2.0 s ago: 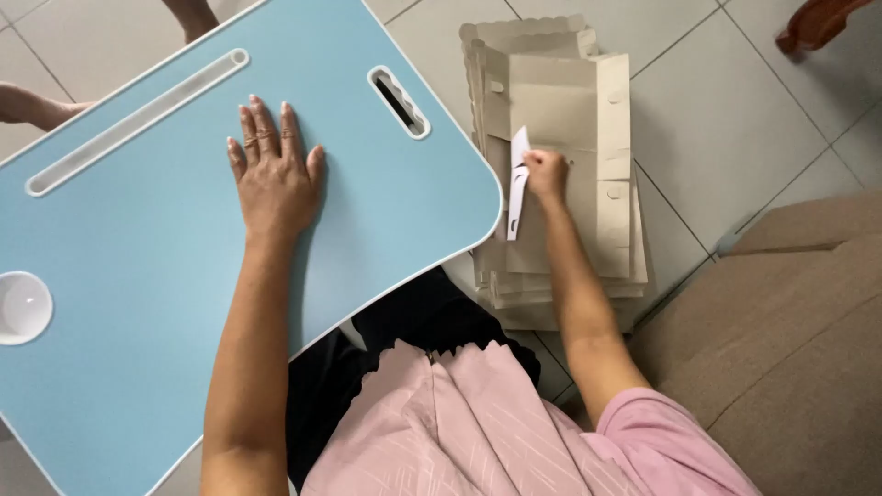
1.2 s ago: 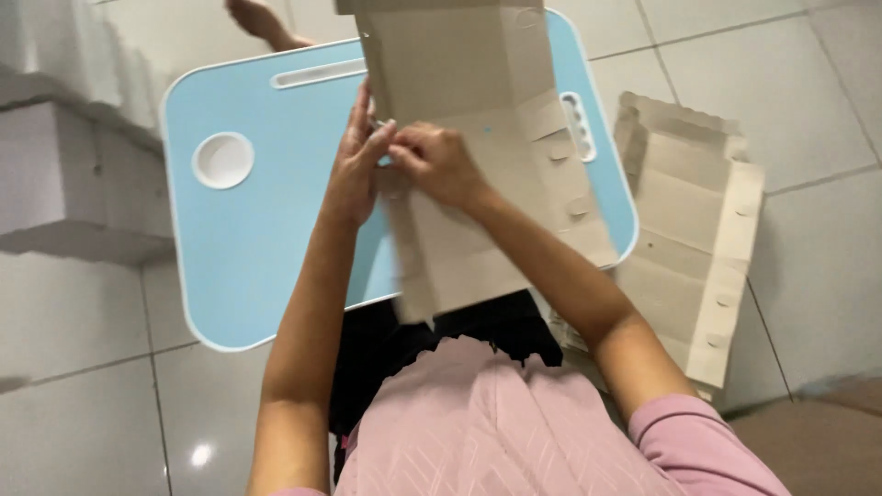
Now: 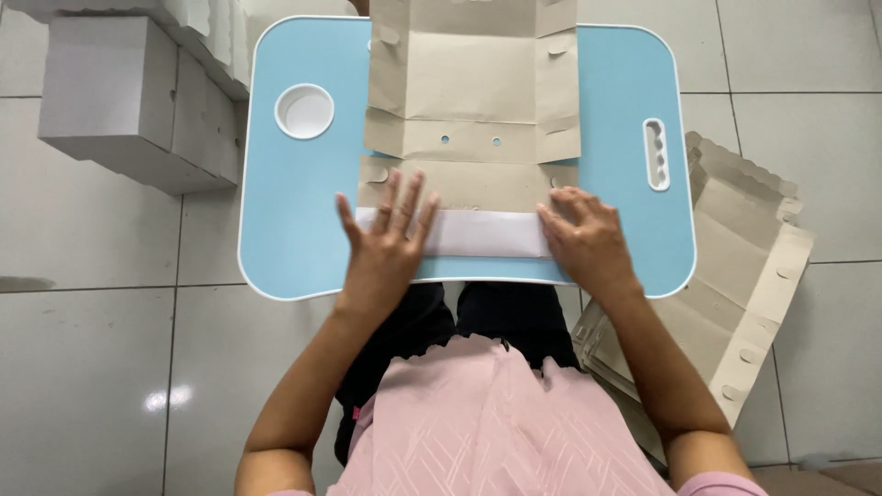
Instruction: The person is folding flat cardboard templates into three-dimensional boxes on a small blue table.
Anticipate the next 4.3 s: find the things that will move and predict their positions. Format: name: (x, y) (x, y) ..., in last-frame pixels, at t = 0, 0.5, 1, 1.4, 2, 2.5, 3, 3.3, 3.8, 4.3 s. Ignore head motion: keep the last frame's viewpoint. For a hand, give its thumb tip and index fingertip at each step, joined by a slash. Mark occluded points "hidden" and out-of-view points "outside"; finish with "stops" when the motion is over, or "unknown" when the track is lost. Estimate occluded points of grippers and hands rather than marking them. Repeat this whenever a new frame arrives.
white and tan cardboard box template: (471, 131) (470, 131) (472, 154) (475, 134) (472, 126) (471, 124) (472, 145) (471, 134) (473, 135) (480, 134)
left hand: (425, 234)/(436, 198) (412, 294)/(407, 218) (382, 243)/(384, 228) (376, 142)/(351, 115) (485, 182)/(487, 136) (485, 181)/(484, 133) (488, 168)/(486, 117) (472, 122)/(450, 85) (450, 121)/(418, 84) (466, 94)/(451, 57)
right hand: (544, 223)/(539, 208) (510, 290)/(538, 225) (592, 236)/(586, 226) (581, 136)/(602, 112) (496, 159)/(490, 131) (516, 51)/(525, 24) (508, 118)/(520, 100) (524, 108)/(538, 84) (509, 98)/(522, 76) (529, 99)/(542, 71)

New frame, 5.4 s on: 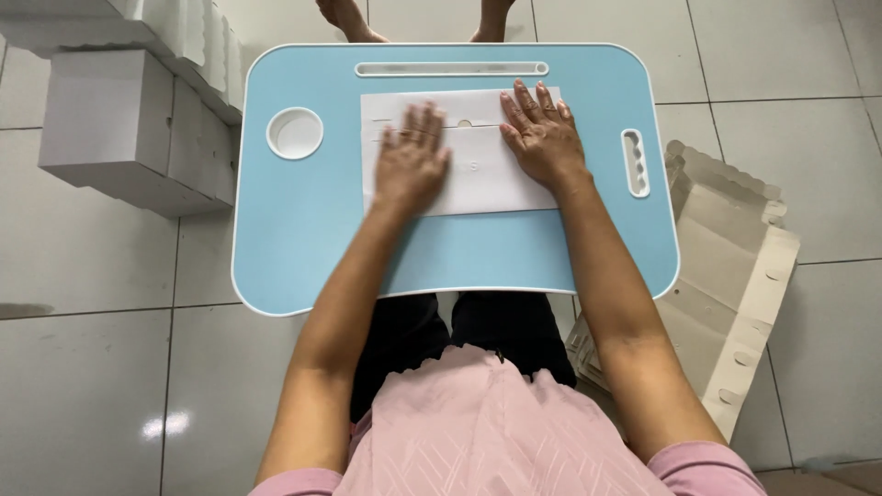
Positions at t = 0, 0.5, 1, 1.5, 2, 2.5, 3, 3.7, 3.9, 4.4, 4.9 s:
white and tan cardboard box template: (464, 152) (466, 154) (464, 153) (464, 147) (463, 147) (468, 150) (469, 190) (468, 177) (466, 178) (471, 172) (469, 161)
left hand: (448, 149)/(439, 110) (419, 143)/(406, 108) (502, 173)/(492, 130) (440, 142)/(415, 105) (424, 169)/(402, 122) (393, 131)/(402, 116) (440, 307)/(431, 280) (411, 286)/(398, 232) (401, 290)/(387, 256) (410, 276)/(416, 274) (485, 288)/(513, 260)
right hand: (505, 126)/(505, 94) (468, 147)/(474, 111) (505, 130)/(517, 93) (446, 168)/(451, 130) (508, 161)/(520, 123) (522, 122)/(528, 113) (523, 301)/(522, 273) (545, 277)/(545, 224) (559, 265)/(558, 237) (535, 272)/(539, 246) (566, 234)/(580, 199)

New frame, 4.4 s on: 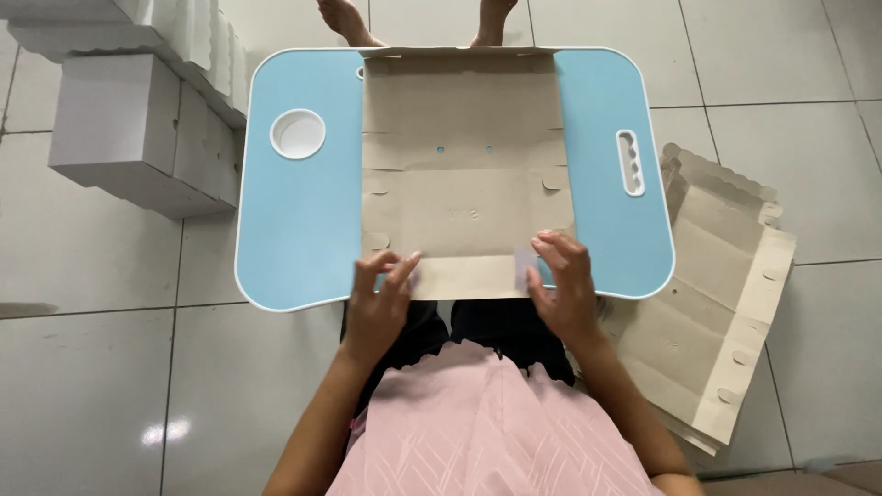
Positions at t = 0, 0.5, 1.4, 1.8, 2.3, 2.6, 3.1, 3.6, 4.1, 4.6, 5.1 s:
left hand: (407, 270)/(412, 268) (481, 283)/(508, 254) (396, 243)/(404, 209) (377, 187)/(381, 155) (495, 197)/(500, 157) (498, 213)/(504, 169) (504, 220)/(506, 177) (366, 83)/(363, 52) (422, 108)/(414, 55) (442, 100)/(421, 66) (425, 189)/(407, 140)
right hand: (530, 266)/(533, 240) (560, 229)/(573, 195) (492, 187)/(508, 150) (493, 187)/(509, 150) (496, 179)/(501, 148) (579, 86)/(575, 70) (486, 93)/(492, 66) (485, 95)/(492, 65) (485, 91)/(531, 49) (475, 92)/(497, 62) (541, 196)/(539, 153)

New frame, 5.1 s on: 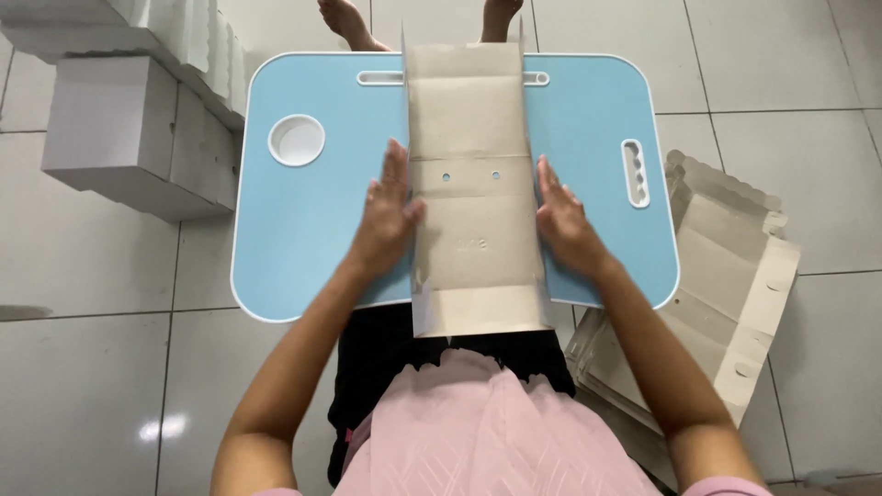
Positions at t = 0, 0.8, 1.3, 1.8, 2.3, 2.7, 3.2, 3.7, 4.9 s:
white and tan cardboard box template: (473, 186) (468, 185) (467, 186) (466, 186) (458, 173) (441, 158) (438, 158) (448, 155) (497, 150)
left hand: (422, 201)/(405, 149) (464, 346)/(462, 275) (428, 322)/(435, 311) (408, 286)/(409, 275) (481, 293)/(470, 269) (474, 278)/(471, 255) (462, 272)/(464, 242) (483, 274)/(491, 227) (473, 255)/(457, 212)
right hand: (541, 209)/(539, 163) (484, 332)/(511, 266) (534, 318)/(524, 303) (533, 290)/(531, 281) (502, 263)/(527, 285) (493, 260)/(484, 256) (485, 253)/(494, 223) (491, 246)/(486, 250) (498, 263)/(500, 246)

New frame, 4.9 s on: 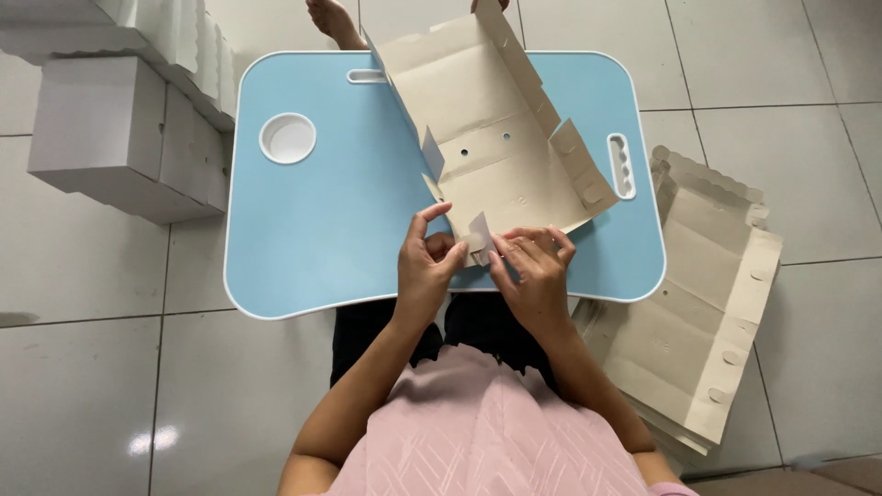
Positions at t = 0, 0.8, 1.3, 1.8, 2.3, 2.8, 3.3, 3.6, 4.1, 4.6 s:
white and tan cardboard box template: (485, 142) (474, 137) (452, 137) (449, 122) (447, 123) (450, 122) (464, 122) stops
left hand: (464, 245)/(447, 204) (445, 234)/(424, 206) (468, 128)/(456, 124) (485, 115)/(491, 117) (487, 149)/(498, 135) (502, 156)/(510, 139) (379, 125)/(372, 111) (402, 138)/(392, 119) (396, 135)/(387, 113) (398, 134)/(389, 111)
right hand: (489, 253)/(491, 236) (450, 262)/(445, 252) (539, 164)/(540, 173) (525, 134)/(541, 163) (519, 136)/(520, 149) (526, 121)/(521, 131) (528, 117)/(536, 109) (456, 96)/(457, 103) (427, 126)/(426, 136) (430, 131)/(429, 142)

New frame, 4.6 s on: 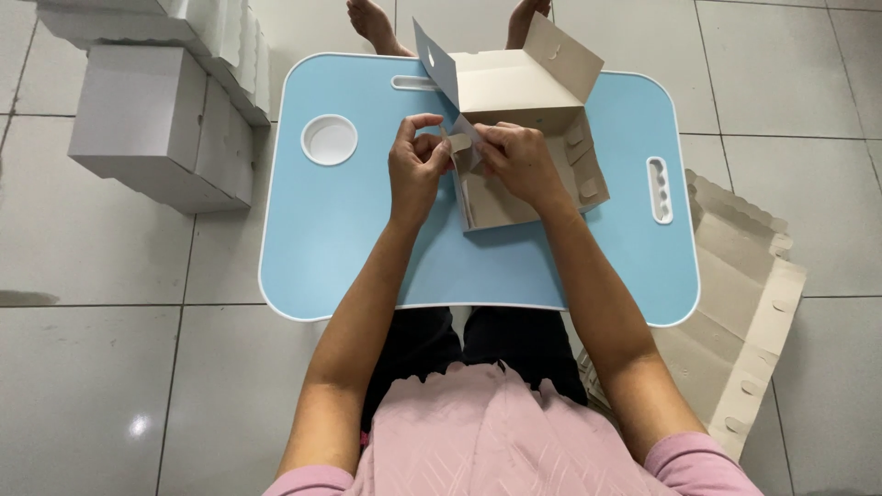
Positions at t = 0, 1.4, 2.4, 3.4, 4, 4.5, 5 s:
white and tan cardboard box template: (518, 131) (495, 135) (525, 111) (493, 87) (481, 91) stops
left hand: (447, 143)/(441, 120) (433, 74)/(417, 81) (558, 101)/(561, 89) (540, 92)/(547, 88) (547, 105)/(545, 95) (541, 108)/(533, 115) (548, 134)/(566, 98)
right hand: (481, 142)/(478, 153) (573, 83)/(561, 84) (548, 103)/(623, 47) (582, 96)/(572, 108) (578, 93)/(575, 109) (555, 105)/(558, 109) (547, 115)/(570, 111)

